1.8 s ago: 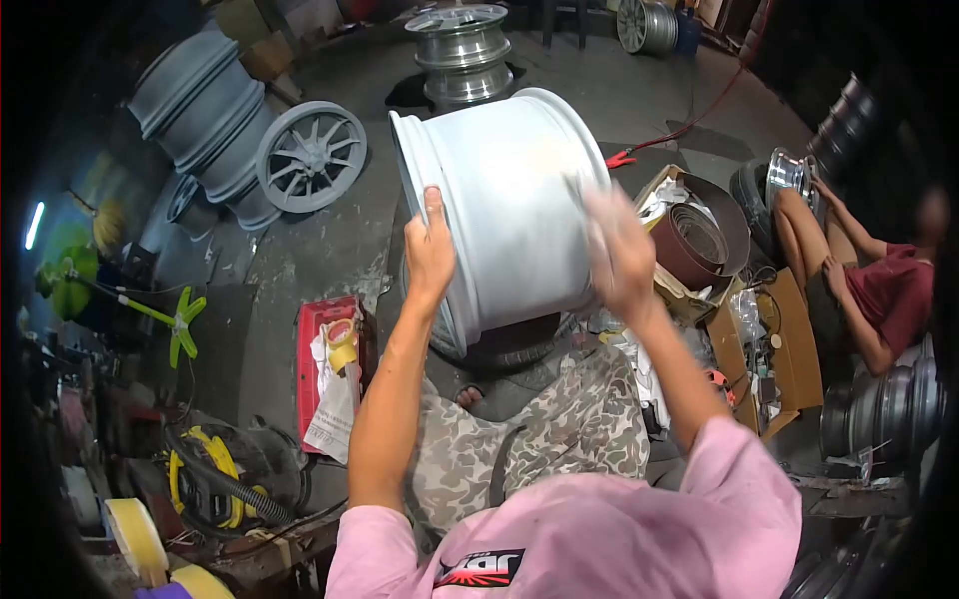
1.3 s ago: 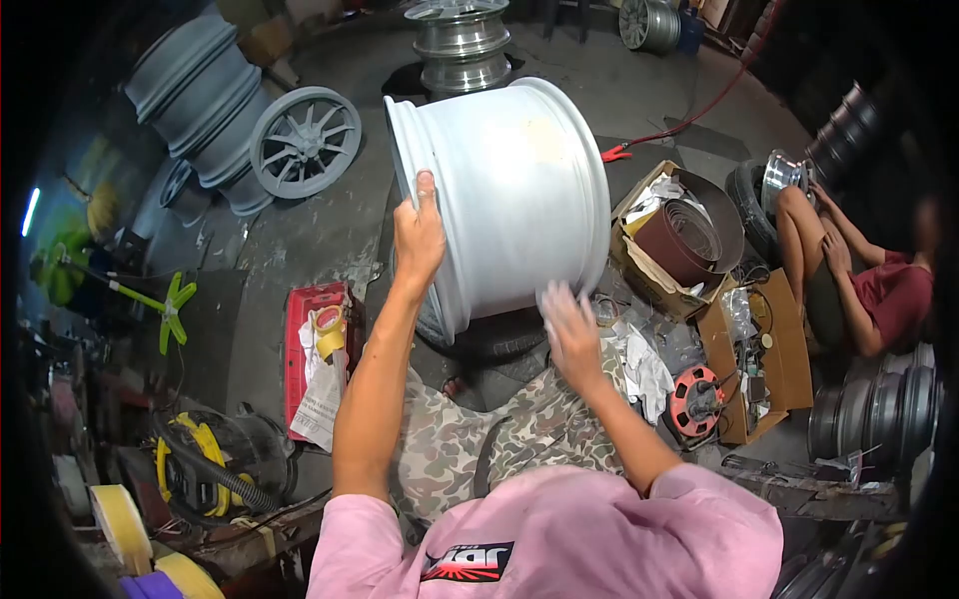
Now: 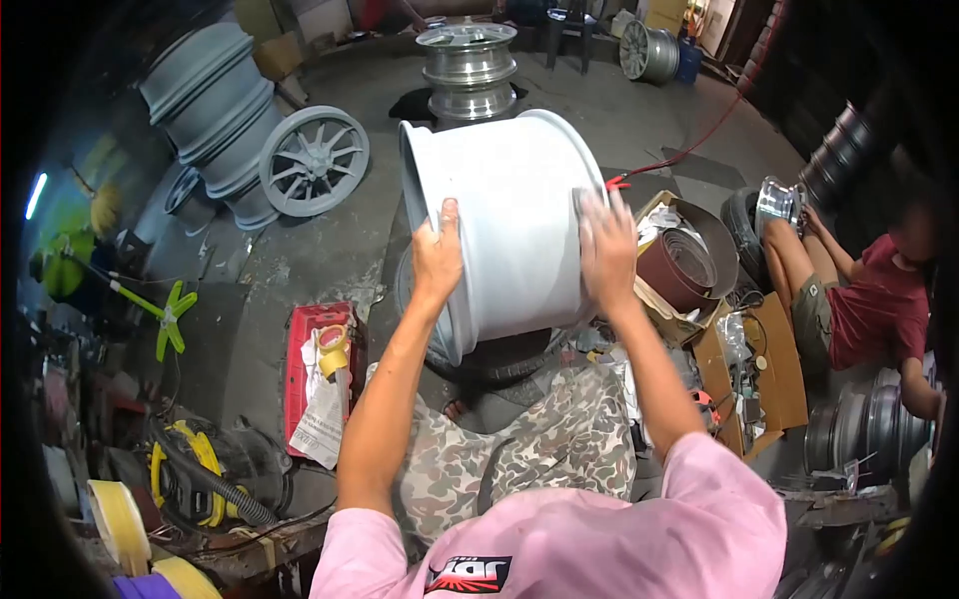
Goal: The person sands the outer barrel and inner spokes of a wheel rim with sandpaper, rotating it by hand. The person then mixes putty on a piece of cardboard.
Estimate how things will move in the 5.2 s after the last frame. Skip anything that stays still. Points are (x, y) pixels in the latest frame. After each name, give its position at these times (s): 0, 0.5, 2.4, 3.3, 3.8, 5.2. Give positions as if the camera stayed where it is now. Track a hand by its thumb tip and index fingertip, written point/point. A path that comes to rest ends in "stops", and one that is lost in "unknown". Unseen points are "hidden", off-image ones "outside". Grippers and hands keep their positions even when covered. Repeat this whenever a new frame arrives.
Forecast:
small grey sandpaper piece: (584, 202) (583, 195) outside (566, 379) (516, 121) (490, 136)
left hand: (449, 198)/(455, 217) (451, 202)/(456, 224) outside/(279, 6) (562, 378)/(552, 368) (456, 361)/(453, 351) (426, 231)/(441, 263)
right hand: (585, 225)/(586, 199) (584, 217)/(588, 189) outside (582, 377)/(560, 371) (507, 135)/(505, 130) (487, 156)/(488, 145)

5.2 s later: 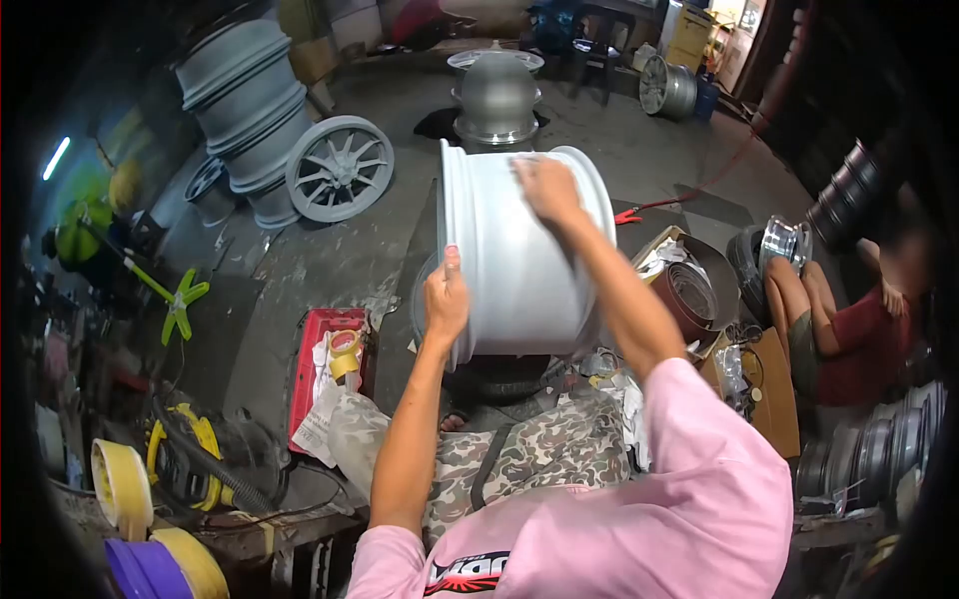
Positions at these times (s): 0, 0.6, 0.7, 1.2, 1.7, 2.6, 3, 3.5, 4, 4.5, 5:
small grey sandpaper piece: (518, 165) (531, 180) (499, 226) (500, 175) (560, 157) (469, 215) (457, 142) (451, 192) (459, 275) (486, 158) (567, 172)
left hand: (457, 246)/(465, 278) (448, 255)/(455, 272) (449, 253)/(456, 271) (449, 254)/(453, 279) (454, 252)/(459, 282) (450, 257)/(461, 285) (446, 255)/(455, 286) (427, 262)/(450, 271) (398, 261)/(442, 270) (462, 183)/(451, 190) (480, 206)/(460, 206)
right hand: (515, 183)/(516, 173) (525, 203)/(526, 185) (500, 266)/(496, 240) (500, 194)/(500, 181) (553, 169)/(557, 167) (471, 244)/(466, 220) (455, 142)/(459, 150) (453, 211)/(446, 194) (460, 306)/(451, 279) (484, 163)/(493, 166) (561, 187)/(561, 178)

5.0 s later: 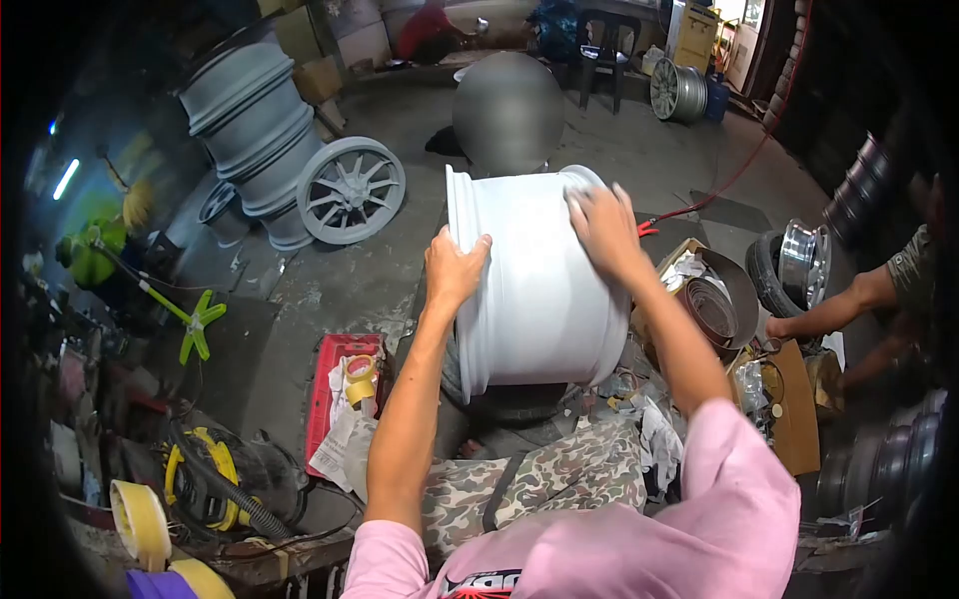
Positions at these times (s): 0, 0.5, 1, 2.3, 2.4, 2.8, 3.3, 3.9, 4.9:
light grey primed wheel rim: (536, 282) (538, 277) (531, 273) (524, 278) (522, 274) (517, 279) (520, 278) (522, 284) (525, 288)
small grey sandpaper piece: (577, 195) (610, 332) (554, 164) (578, 213) (588, 299) (539, 177) (535, 326) (511, 331) (523, 383)
left hand: (487, 237)/(467, 236) (484, 240)/(466, 238) (477, 236)/(463, 234) (472, 388)/(470, 386) (473, 389)/(471, 387) (472, 390)/(469, 389) (466, 353)/(468, 365) (417, 317)/(432, 339) (418, 320)/(430, 339)
right hand: (571, 212)/(571, 201) (604, 352)/(606, 324) (548, 162)/(556, 164) (577, 235)/(577, 218) (579, 324)/(579, 297) (534, 178)/(542, 179) (545, 345)/(532, 319) (517, 359)/(504, 334) (525, 405)/(516, 384)

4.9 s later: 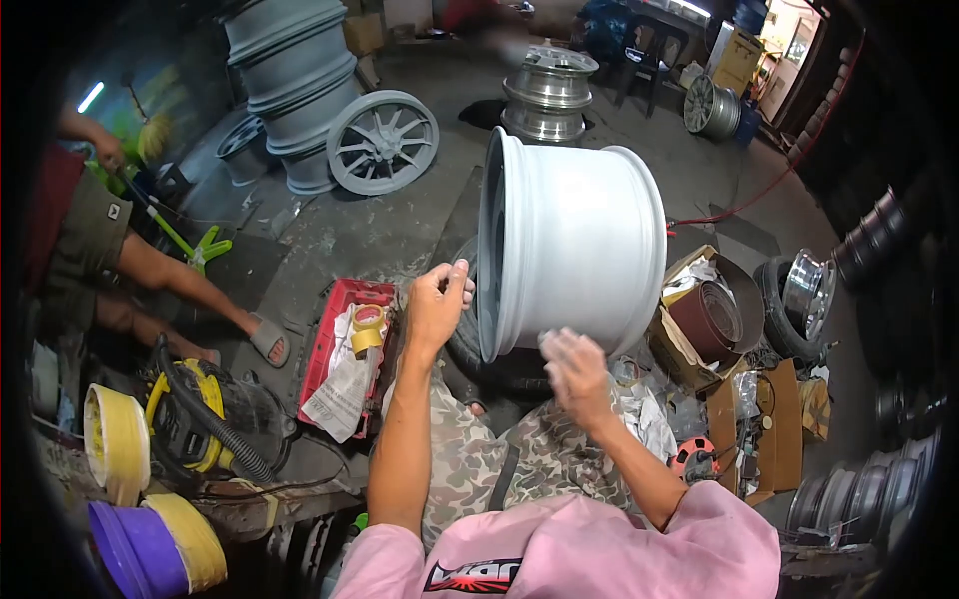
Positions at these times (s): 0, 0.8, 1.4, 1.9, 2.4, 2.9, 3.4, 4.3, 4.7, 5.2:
small grey sandpaper piece: (554, 341) (515, 136) (581, 266) (546, 166) (615, 169) (643, 241) (627, 369) (558, 162) (593, 159) (549, 347)
left hand: (463, 261)/(468, 283) (452, 257)/(492, 294) (484, 224)/(502, 242) (523, 208)/(518, 223) (538, 231)/(513, 229) (541, 231)/(514, 234) (521, 218)/(505, 233) stops
right hand: (553, 364)/(548, 342) (502, 143)/(505, 154) (585, 288)/(584, 260) (539, 190)/(540, 178) (609, 180)/(611, 174) (638, 267)/(647, 243) (622, 391)/(626, 369) (559, 173)/(565, 170) (591, 168)/(597, 167) (563, 349)/(551, 329)

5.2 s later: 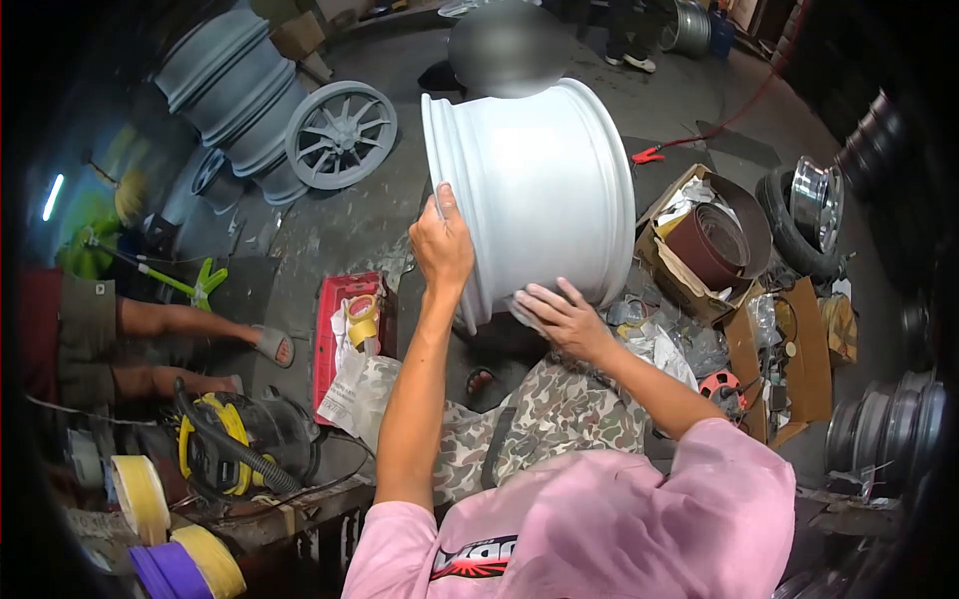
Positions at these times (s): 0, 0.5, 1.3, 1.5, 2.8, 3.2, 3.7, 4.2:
light grey primed wheel rim: (529, 204) (530, 211) (533, 214) (533, 217) (490, 209) (487, 201) (497, 197) (485, 208)
small grey sandpaper piece: (523, 310) (582, 117) (647, 321) (632, 295) (563, 319) (546, 317) (501, 281) (534, 255)
left hand: (445, 186)/(450, 204) (481, 192)/(453, 195) (444, 178)/(434, 193) (445, 179)/(433, 193) (367, 171)/(363, 187) (348, 171)/(341, 180) (452, 131)/(436, 112) (401, 149)/(395, 125)
right hand: (540, 309)/(520, 291) (582, 137)/(585, 118) (649, 324)/(640, 329) (638, 301)/(627, 303) (563, 319)/(555, 316) (544, 316)/(544, 322) (511, 267)/(495, 282) (549, 240)/(530, 253)

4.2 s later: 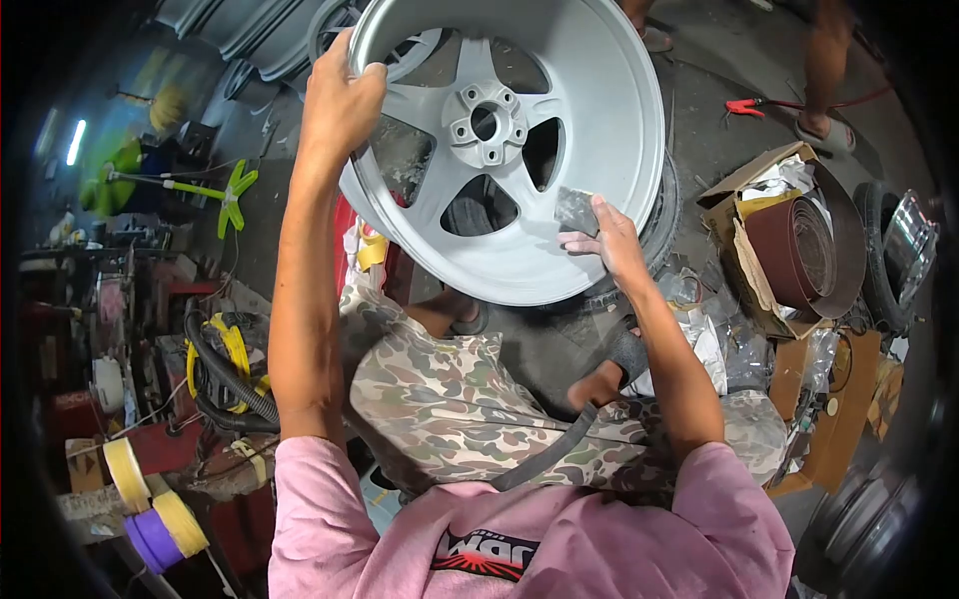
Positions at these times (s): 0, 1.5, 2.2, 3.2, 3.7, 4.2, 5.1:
light grey primed wheel rim: (502, 147) (510, 156) (505, 144) (516, 131) (506, 139) (510, 142) (503, 147)
small grey sandpaper piece: (575, 210) (455, 189) (390, 100) (490, 58) (471, 103) (489, 95) (550, 111)
left hand: (373, 65)/(371, 31) (399, 58)/(401, 17) (385, 52)/(382, 33) (413, 51)/(408, 23) (406, 50)/(399, 27) (404, 53)/(395, 25) (381, 55)/(378, 33)
right hand: (598, 196)/(572, 205) (463, 220)/(461, 212) (411, 122)/(392, 103) (479, 56)/(491, 56) (480, 120)/(482, 114) (501, 80)/(505, 90) (547, 118)/(541, 111)

